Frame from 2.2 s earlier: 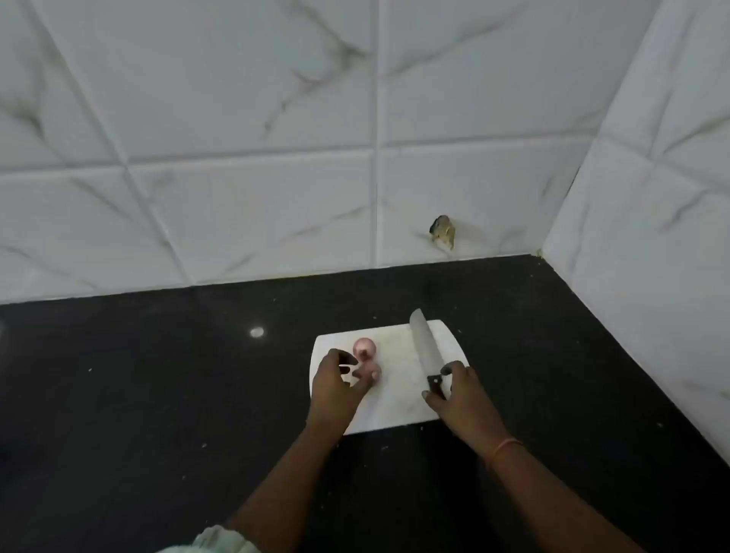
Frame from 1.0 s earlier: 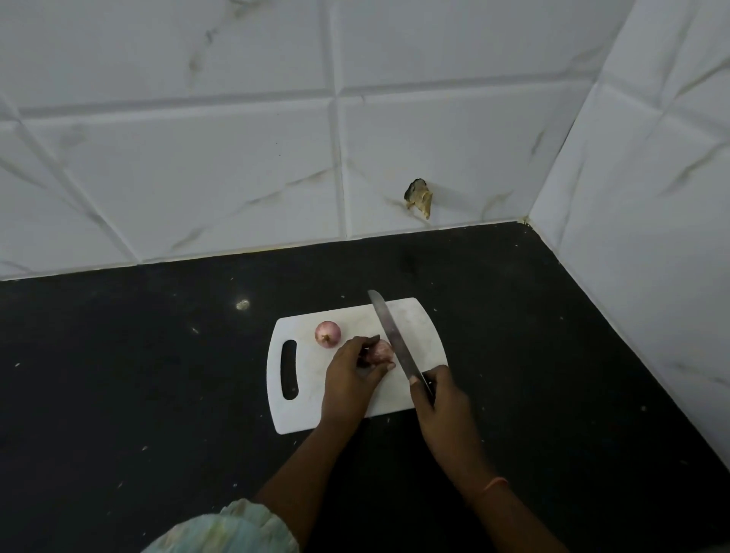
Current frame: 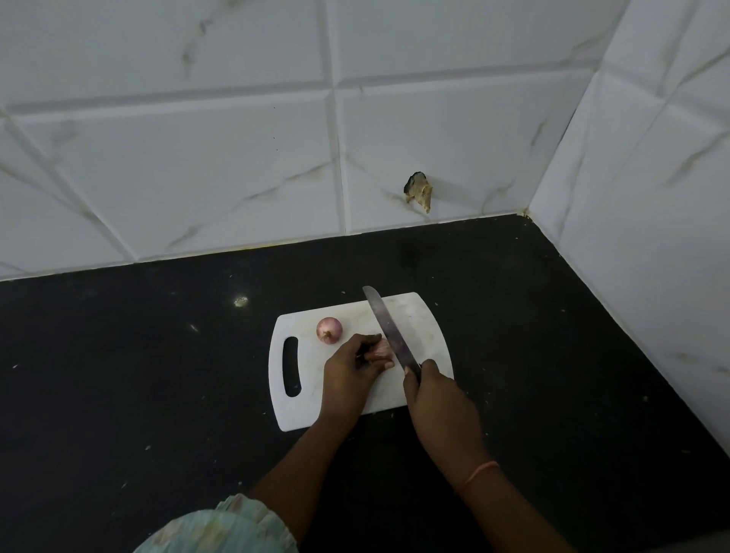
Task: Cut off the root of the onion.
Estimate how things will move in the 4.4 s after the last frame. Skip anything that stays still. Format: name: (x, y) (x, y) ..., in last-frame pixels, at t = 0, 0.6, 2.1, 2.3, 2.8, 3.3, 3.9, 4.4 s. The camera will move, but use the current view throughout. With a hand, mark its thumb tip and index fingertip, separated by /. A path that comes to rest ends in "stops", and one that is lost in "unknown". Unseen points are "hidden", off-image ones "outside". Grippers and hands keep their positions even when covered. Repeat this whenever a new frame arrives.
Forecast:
black-handled kitchen knife: (401, 350) (398, 352) (392, 356) (394, 356) (395, 357) (424, 345) (412, 356) (412, 356)
small red onion: (380, 351) (379, 352) (376, 348) (373, 346) (362, 334) (376, 351) (374, 347) (380, 351)
onion root end with skin: hidden hidden hidden hidden (388, 355) (388, 355) (417, 334) (468, 332)
left hand: (384, 360)/(380, 338) (385, 361)/(381, 340) (381, 355)/(376, 332) (381, 352)/(372, 330) (367, 340)/(356, 321) (384, 350)/(382, 335) (368, 341)/(379, 338) (384, 347)/(387, 336)
right hand: (408, 364)/(415, 376) (405, 364)/(413, 373) (400, 367)/(404, 376) (401, 368)/(406, 374) (399, 367)/(406, 372) (428, 365)/(436, 351) (414, 332)/(417, 336) (463, 337)/(476, 316)

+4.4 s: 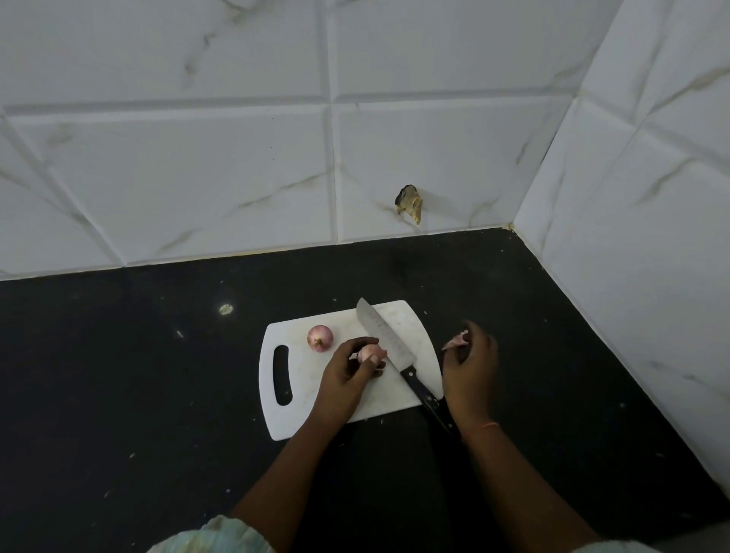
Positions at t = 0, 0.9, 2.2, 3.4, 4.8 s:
small red onion: (371, 357) (396, 347) (394, 341) (376, 330) (365, 340)
left hand: (375, 353)/(378, 343) (386, 325)/(413, 340) (389, 322)/(399, 335) (373, 324)/(390, 314) (349, 320)/(388, 348)
right hand: (452, 345)/(464, 324) (428, 332)/(425, 327) (406, 332)/(404, 333) (383, 345)/(388, 334) (407, 381)/(405, 355)

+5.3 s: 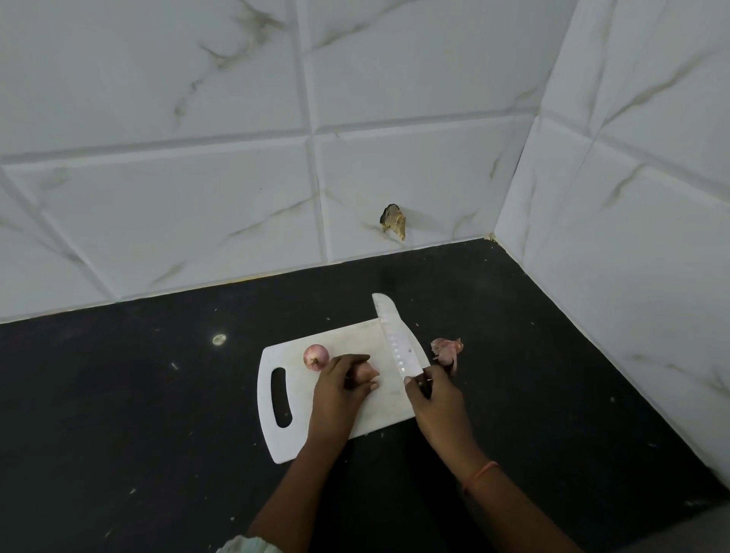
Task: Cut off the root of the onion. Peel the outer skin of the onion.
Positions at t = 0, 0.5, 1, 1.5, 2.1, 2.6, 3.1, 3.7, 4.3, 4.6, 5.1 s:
black-handled kitchen knife: (408, 363) (391, 376) (384, 371) (380, 374) (379, 373) (409, 370) (397, 358) (408, 364) (362, 388) stops
small red onion: (364, 373) (364, 370) (363, 369) (364, 368) (360, 366) (347, 364) (342, 361) (363, 345) (367, 355) (387, 344) (391, 341)
left hand: (377, 383)/(371, 357) (366, 374)/(363, 353) (360, 376)/(360, 356) (359, 379)/(360, 357) (366, 375)/(352, 356) (328, 360)/(350, 364) (325, 343)/(355, 356) (346, 327)/(376, 342) (359, 327)/(376, 343) (383, 350)/(389, 329) (385, 340)/(392, 322)
right hand: (407, 377)/(413, 379) (394, 384)/(403, 389) (389, 379)/(394, 381) (390, 383)/(393, 377) (389, 393)/(390, 373) (410, 386)/(416, 374) (401, 377)/(403, 350) (407, 385)/(418, 362) (383, 351)/(382, 339) (407, 352)/(403, 339) (404, 346)/(404, 344)

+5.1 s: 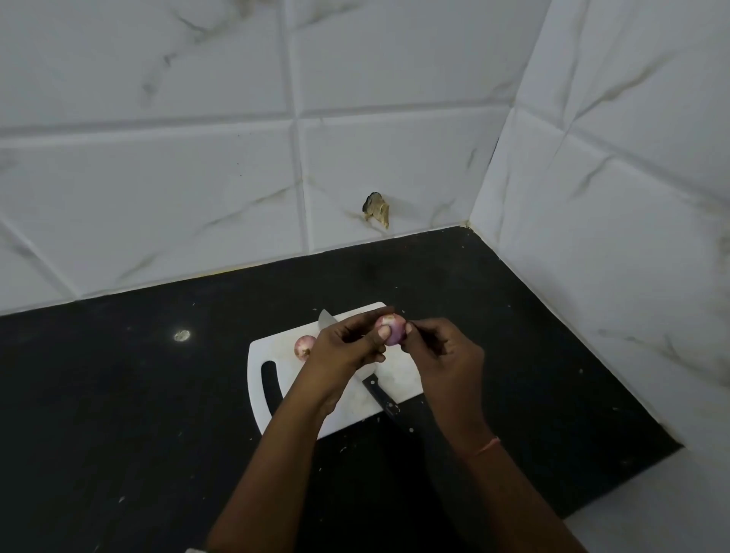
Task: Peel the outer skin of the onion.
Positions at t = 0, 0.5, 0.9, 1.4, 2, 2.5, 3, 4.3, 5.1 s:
small red onion: (391, 328) (389, 322) (394, 319) (389, 317) (381, 319) (384, 318) (380, 319) (384, 322) (394, 306)
small scrap of dry onion skin: hidden hidden hidden hidden hidden (404, 315) hidden hidden (408, 401)
left hand: (386, 328)/(391, 309) (386, 318)/(397, 309) (387, 310)/(402, 302) (377, 313)/(393, 300) (382, 311)/(385, 293) (377, 311)/(394, 309) (365, 318)/(387, 314) (399, 335)/(384, 309) (374, 322)/(378, 290)
right hand: (405, 332)/(405, 330) (398, 315)/(390, 312) (404, 308)/(399, 311) (413, 299)/(400, 305) (399, 310)/(399, 313) (412, 305)/(411, 303) (421, 303)/(416, 304) (394, 313)/(396, 311) (409, 311)/(409, 296)

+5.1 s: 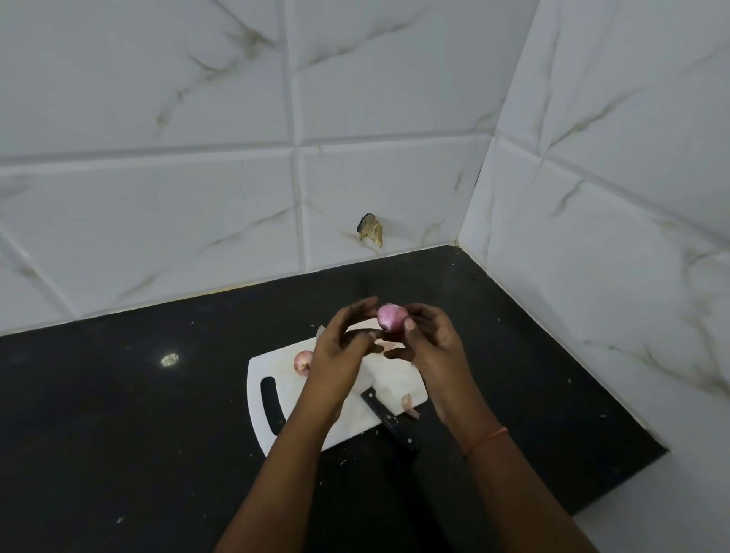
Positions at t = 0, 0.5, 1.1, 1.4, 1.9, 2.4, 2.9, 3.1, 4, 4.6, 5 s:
small red onion: (391, 318) (376, 320) (377, 321) (381, 320) (388, 319) (386, 319) (381, 324) (381, 322) (381, 321) (389, 309) (385, 312)
left hand: (373, 333)/(377, 303) (376, 323)/(377, 307) (384, 331)/(375, 305) (392, 335)/(375, 293) (379, 328)/(378, 299) (379, 328)/(375, 298) (362, 328)/(368, 306) (365, 323)/(369, 306) (379, 323)/(375, 307) (376, 319)/(372, 302) (369, 318)/(367, 315)
right hand: (405, 322)/(405, 308) (397, 325)/(397, 319) (398, 324)/(396, 322) (391, 321)/(389, 303) (397, 321)/(397, 305) (395, 317)/(392, 308) (393, 316)/(388, 317) (389, 312)/(386, 316) (390, 312)/(388, 319) (397, 306)/(400, 309) (389, 311)/(397, 307)

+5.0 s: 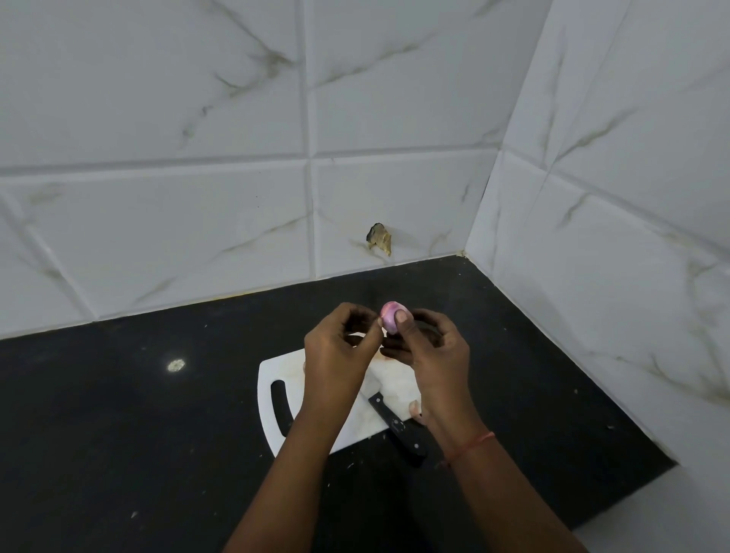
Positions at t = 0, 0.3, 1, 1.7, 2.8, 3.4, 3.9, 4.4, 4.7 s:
small red onion: (395, 317) (392, 324) (405, 324) (405, 320) (410, 332) (412, 329) (410, 324) (416, 327) (422, 331)
pink strip of onion peel: hidden (370, 311) (384, 319) (371, 315) (375, 328) (383, 332) (388, 332) (393, 331) (385, 327)
left hand: (380, 322)/(377, 319) (356, 315)/(358, 313) (395, 322)/(389, 314) (369, 311)/(368, 299) (362, 318)/(366, 304) (374, 312)/(391, 315) (399, 331)/(393, 334) (386, 331)/(382, 337) (375, 328)/(384, 320)
right hand: (399, 315)/(406, 312) (402, 322)/(392, 314) (412, 320)/(395, 313) (420, 311)/(397, 315) (426, 321)/(403, 330) (429, 318)/(402, 323) (419, 322)/(400, 323) (425, 324)/(410, 325) (434, 319)/(415, 330)

